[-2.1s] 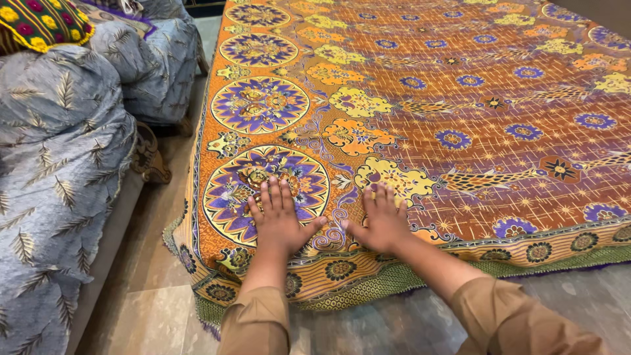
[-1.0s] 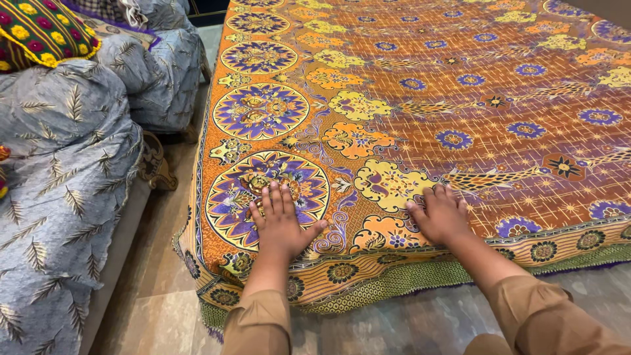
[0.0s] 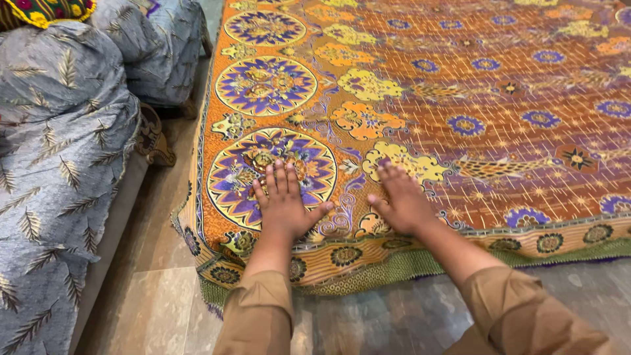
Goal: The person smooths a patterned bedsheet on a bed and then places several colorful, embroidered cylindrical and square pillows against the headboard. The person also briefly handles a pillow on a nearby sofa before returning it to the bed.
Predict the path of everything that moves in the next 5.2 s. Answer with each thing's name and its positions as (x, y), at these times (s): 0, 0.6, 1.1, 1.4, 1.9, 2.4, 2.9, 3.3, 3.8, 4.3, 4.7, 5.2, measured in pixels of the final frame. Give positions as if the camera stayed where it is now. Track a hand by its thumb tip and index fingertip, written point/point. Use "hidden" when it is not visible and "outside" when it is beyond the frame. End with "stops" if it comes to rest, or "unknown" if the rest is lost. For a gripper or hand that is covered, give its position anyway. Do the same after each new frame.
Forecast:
orange and purple patterned bedsheet: (419, 123) (418, 126) (419, 120) (416, 123) (417, 119) (418, 117) (420, 118) (412, 118) (411, 119) (403, 124) (395, 127) (384, 123)
left hand: (331, 205)/(286, 165) (328, 199)/(286, 161) (330, 203)/(283, 162) (328, 205)/(281, 165) (326, 198)/(280, 160) (328, 195)/(282, 155) (328, 197)/(282, 156) (321, 199)/(275, 159) (320, 201)/(273, 162) (304, 205)/(268, 171) (296, 207)/(267, 177) (295, 204)/(266, 177)
right hand: (369, 196)/(382, 165) (317, 189)/(329, 158) (359, 183)/(374, 156) (401, 201)/(411, 176) (352, 204)/(371, 178) (350, 186)/(363, 156) (358, 197)/(368, 164) (422, 188)/(442, 166) (349, 201)/(364, 162) (397, 189)/(411, 161) (347, 196)/(357, 163) (328, 205)/(335, 167)

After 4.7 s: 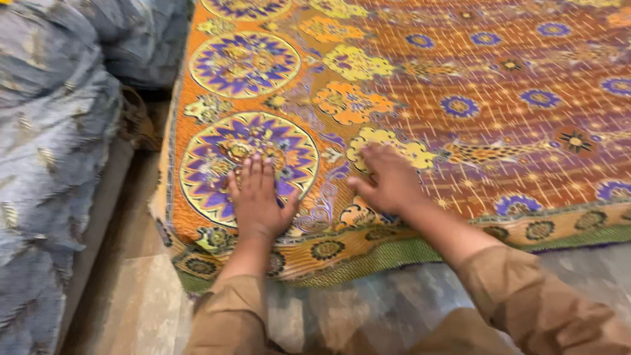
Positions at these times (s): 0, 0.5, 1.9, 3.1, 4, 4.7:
orange and purple patterned bedsheet: (406, 110) (394, 105) (409, 111) (419, 111) (416, 108) (413, 114)
left hand: (296, 190)/(266, 157) (295, 186)/(266, 157) (284, 188)/(270, 149) stops
right hand: (350, 181)/(363, 147) (329, 190)/(339, 150) (322, 199)/(339, 152) (342, 195)/(359, 153) (371, 186)/(400, 153) (331, 167)/(362, 128)

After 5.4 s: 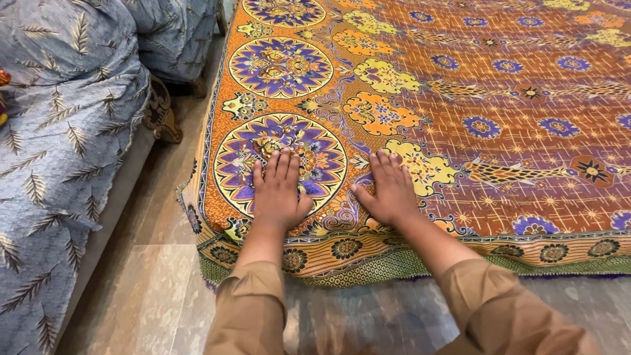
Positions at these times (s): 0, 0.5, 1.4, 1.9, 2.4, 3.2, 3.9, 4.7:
orange and purple patterned bedsheet: (426, 124) (426, 130) (427, 128) (416, 126) (402, 125) (402, 125) (395, 126) (372, 129)
left hand: (303, 194)/(293, 154) (301, 199)/(291, 160) (301, 196)/(291, 155) (299, 195)/(290, 154) (300, 189)/(285, 153) (304, 190)/(284, 155) (304, 188)/(283, 154) (259, 142)/(237, 109)
right hand: (354, 187)/(373, 155) (371, 190)/(397, 164) (350, 191)/(375, 154) (313, 191)/(342, 151) (316, 187)/(334, 151) (317, 188)/(334, 154) (316, 186)/(331, 150) (296, 142)/(314, 109)

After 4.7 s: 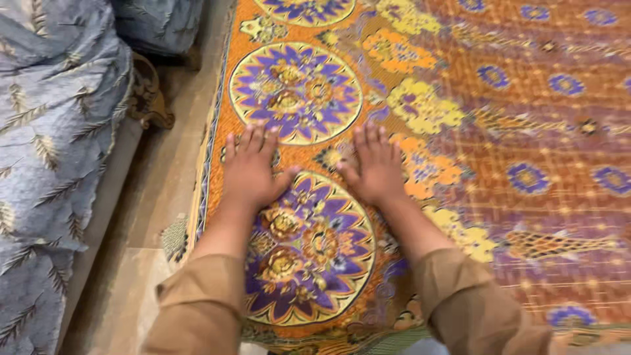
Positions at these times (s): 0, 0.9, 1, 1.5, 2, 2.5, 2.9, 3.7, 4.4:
orange and purple patterned bedsheet: (429, 158) (408, 114) (403, 116) (388, 123) (355, 134) (351, 109) (365, 101) (375, 34) (363, 54)
left hand: (299, 167)/(273, 127) (288, 182)/(287, 146) (284, 181)/(279, 156) (274, 147)/(288, 119) (267, 151)/(289, 119) (259, 162)/(289, 129) (269, 161)/(299, 130) (283, 67)/(311, 49) (285, 15)/(257, 23)
right hand: (339, 164)/(359, 125) (339, 182)/(355, 148) (335, 184)/(351, 150) (313, 223)/(328, 186) (266, 173)/(313, 170) (253, 172)/(299, 175) (248, 177)/(293, 184) (288, 152)/(319, 171) (268, 223)/(277, 233)

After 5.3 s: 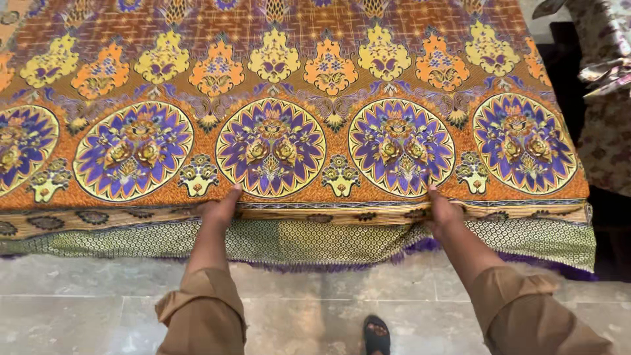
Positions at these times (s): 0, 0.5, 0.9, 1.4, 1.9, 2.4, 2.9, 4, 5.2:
orange and purple patterned bedsheet: (296, 113) (297, 119) (294, 119) (289, 130) (269, 142) (243, 172) (218, 174) (224, 165) (230, 168)
left hand: (241, 184)/(188, 207) (208, 189)/(152, 220) (264, 197)/(222, 170) (271, 207)/(230, 179) (257, 232)/(231, 182) (229, 284)/(210, 217) (200, 251)/(170, 207) (187, 257)/(165, 198) (101, 222)/(51, 218)
right hand: (431, 186)/(426, 193) (417, 196)/(475, 213) (317, 228)/(337, 187) (317, 228)/(335, 190) (312, 230)/(335, 193) (300, 271)/(321, 220) (266, 265)/(283, 219) (208, 248)/(225, 208) (171, 281)/(187, 235)

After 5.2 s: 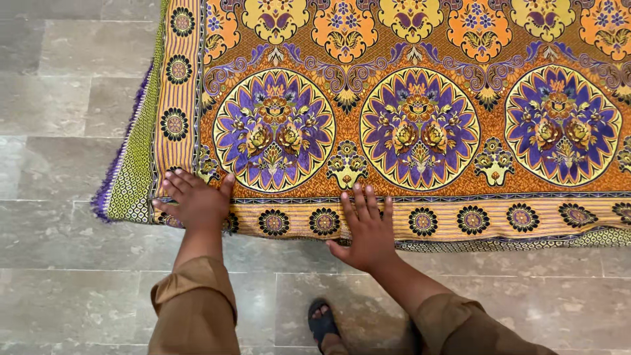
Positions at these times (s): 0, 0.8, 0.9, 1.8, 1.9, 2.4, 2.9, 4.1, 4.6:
orange and purple patterned bedsheet: (385, 113) (388, 99) (386, 95) (388, 93) (391, 93) (396, 80) (414, 83) (439, 72) (462, 64)
left hand: (232, 174)/(177, 169) (471, 175)/(461, 133) (482, 175)/(475, 135) (494, 182)/(485, 136) (493, 184)/(485, 138) (497, 193)/(508, 145) (520, 198)/(516, 148) (504, 214)/(537, 163) (506, 218)/(535, 168)
right hand: (329, 240)/(344, 193) (454, 209)/(498, 181) (439, 220)/(480, 190) (541, 198)/(541, 211) (541, 216)/(537, 227) (536, 177)/(578, 183) (560, 191)/(552, 200) (594, 190)/(580, 193) outside

